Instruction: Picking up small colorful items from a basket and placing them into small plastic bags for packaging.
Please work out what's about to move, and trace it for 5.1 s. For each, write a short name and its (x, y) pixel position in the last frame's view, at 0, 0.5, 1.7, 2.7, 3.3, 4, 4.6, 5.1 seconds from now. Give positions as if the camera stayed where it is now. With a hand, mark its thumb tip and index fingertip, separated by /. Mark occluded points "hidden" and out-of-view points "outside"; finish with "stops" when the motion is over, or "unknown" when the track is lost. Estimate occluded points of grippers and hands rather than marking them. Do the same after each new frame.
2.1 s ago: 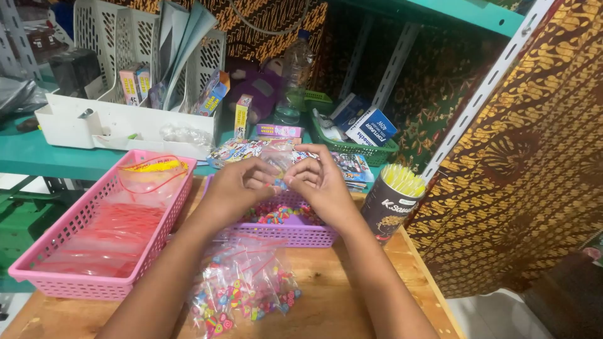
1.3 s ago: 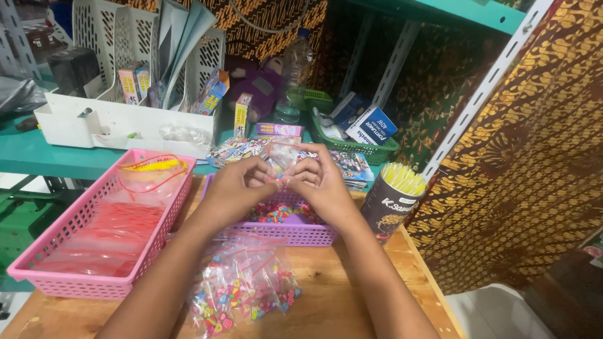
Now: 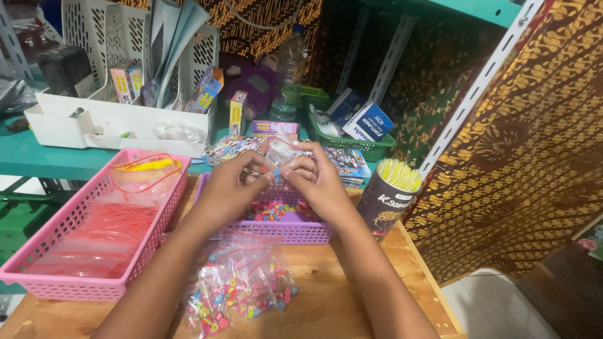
small clear zip bag with colorful beads: (279, 158) (272, 181) (263, 176) (268, 185) (274, 190) (277, 191) (280, 184) (279, 160)
left hand: (269, 179)/(270, 170) (272, 171)/(275, 165) (255, 168)/(267, 169) (268, 175)/(273, 170) (276, 184)/(278, 179) (278, 183)/(283, 175) (281, 175)/(284, 170) (280, 188)/(272, 163)
right hand: (287, 174)/(293, 146) (283, 178)/(286, 149) (277, 215)/(275, 216) (292, 179)/(288, 166) (284, 172)/(281, 160) (284, 176)/(278, 167) (299, 167)/(290, 148) (288, 177)/(282, 173)

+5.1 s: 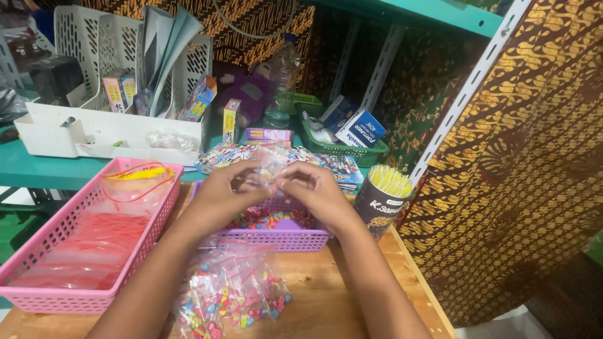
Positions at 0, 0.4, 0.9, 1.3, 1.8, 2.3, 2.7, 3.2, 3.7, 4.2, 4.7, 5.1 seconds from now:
small clear zip bag with colorful beads: (270, 168) (268, 168) (266, 170) (268, 168) (268, 168) (269, 171) (269, 175) (271, 172) (270, 177) (269, 184) stops
left hand: (272, 195)/(264, 170) (266, 199)/(262, 183) (262, 195)/(263, 186) (261, 187)/(268, 176) (257, 191)/(261, 179) (262, 193)/(259, 187) (263, 194)/(257, 185) (265, 190)/(269, 183) (263, 186)/(265, 179) (261, 186)/(264, 177) (260, 179)/(261, 174) (260, 177)/(263, 175)
right hand: (279, 184)/(274, 180) (274, 190)/(268, 180) (271, 193)/(268, 180) (276, 189)/(271, 179) (273, 189)/(266, 183) (274, 191)/(266, 186) (269, 194)/(265, 192) (269, 198)/(269, 193) (273, 187)/(269, 188) (279, 181)/(272, 185) (270, 190)/(265, 176) (272, 187)/(268, 173)

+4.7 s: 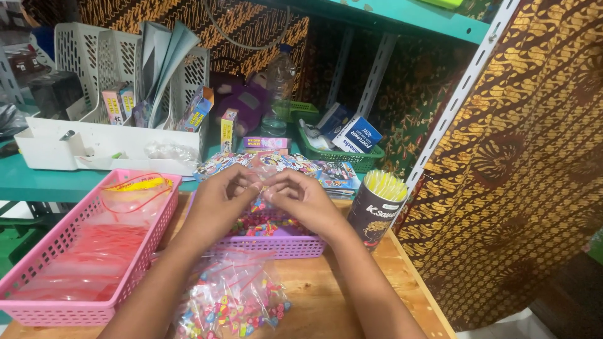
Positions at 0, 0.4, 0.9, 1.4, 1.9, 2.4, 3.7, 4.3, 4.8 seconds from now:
small clear zip bag with colorful beads: (263, 191) (264, 192) (263, 194) (264, 193) (268, 195) (266, 198) (268, 206) (266, 209) (265, 212)
left hand: (257, 187)/(259, 183) (258, 186)/(261, 183) (256, 186)/(260, 187) (259, 187)/(263, 183) (257, 186)/(268, 185) (255, 186)/(260, 192) (261, 197)/(269, 196) (263, 201)/(265, 202) (265, 205)/(264, 203)
right hand: (268, 198)/(263, 184) (269, 195)/(266, 181) (273, 197)/(271, 177) (273, 194)/(268, 182) (278, 179)/(273, 182) (279, 184)/(273, 185) (269, 194)/(267, 198) (274, 199)/(268, 200) (269, 203)/(265, 203)

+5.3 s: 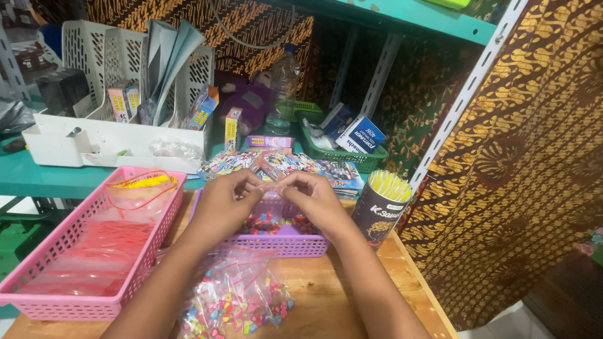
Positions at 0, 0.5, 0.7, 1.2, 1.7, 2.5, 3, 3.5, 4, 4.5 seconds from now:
small clear zip bag with colorful beads: (270, 205) (268, 207) (269, 203) (277, 245) (277, 298) hidden hidden hidden hidden hidden
small clear zip bag: hidden hidden hidden hidden hidden (131, 204) (126, 201) (190, 173) (281, 180) (279, 176)
left hand: (259, 193)/(264, 190) (262, 195)/(260, 192) (263, 191)/(267, 186) (271, 233)/(275, 214) (271, 275)/(273, 270) (113, 210)/(131, 188) (121, 190)/(121, 192) (163, 171)/(169, 162) (287, 190)/(281, 186) (270, 197)/(267, 201)
right hand: (281, 193)/(273, 191) (272, 203)/(265, 198) (269, 196)/(260, 198) (283, 233)/(276, 217) (279, 281)/(273, 255) (146, 191)/(135, 188) (138, 196)/(130, 199) (210, 174)/(205, 169) (287, 184)/(286, 180) (279, 199)/(274, 193)

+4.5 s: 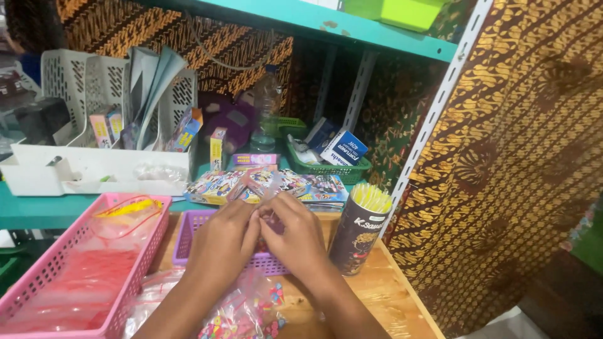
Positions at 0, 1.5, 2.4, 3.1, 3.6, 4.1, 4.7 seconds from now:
small clear zip bag: (265, 196) (262, 213) (261, 216) (262, 216) (256, 209) (261, 217) (262, 215)
left hand: (257, 217)/(254, 221) (261, 225)/(258, 223) (260, 233)/(255, 229) (263, 225)/(251, 229) (261, 225)/(252, 228) (265, 231)/(269, 203) (267, 230)/(266, 212)
right hand: (265, 219)/(260, 214) (267, 212)/(258, 207) (263, 227)/(268, 233) (271, 221)/(272, 217) (262, 217)/(253, 213) (266, 221)/(262, 213) (260, 223)/(262, 214)

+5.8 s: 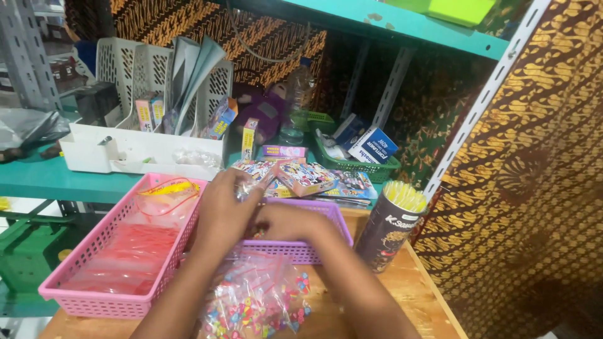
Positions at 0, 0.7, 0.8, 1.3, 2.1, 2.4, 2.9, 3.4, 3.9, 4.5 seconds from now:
small clear zip bag: (247, 189) (252, 196) (255, 193) (269, 205) (272, 206) (273, 208) (269, 209) (271, 206) (264, 203) (266, 205)
small pink bead: hidden hidden hidden hidden (290, 202) (286, 202) (275, 212) hidden hidden hidden
left hand: (261, 190)/(248, 182) (265, 194)/(249, 188) (266, 200)/(253, 188) (276, 217)/(278, 192) (278, 220)/(273, 197) (282, 225)/(275, 200) (281, 224)/(275, 207) (286, 214)/(279, 198) (280, 210)/(272, 198) (279, 208)/(265, 192)
right hand: (246, 247)/(245, 238) (285, 240)/(282, 229) (286, 232)/(286, 225) (279, 243)/(285, 233) (290, 200)/(287, 189) (289, 204)/(286, 194) (279, 215)/(274, 211) (284, 192)/(274, 207) (292, 193)/(290, 202) (277, 237)/(286, 230)

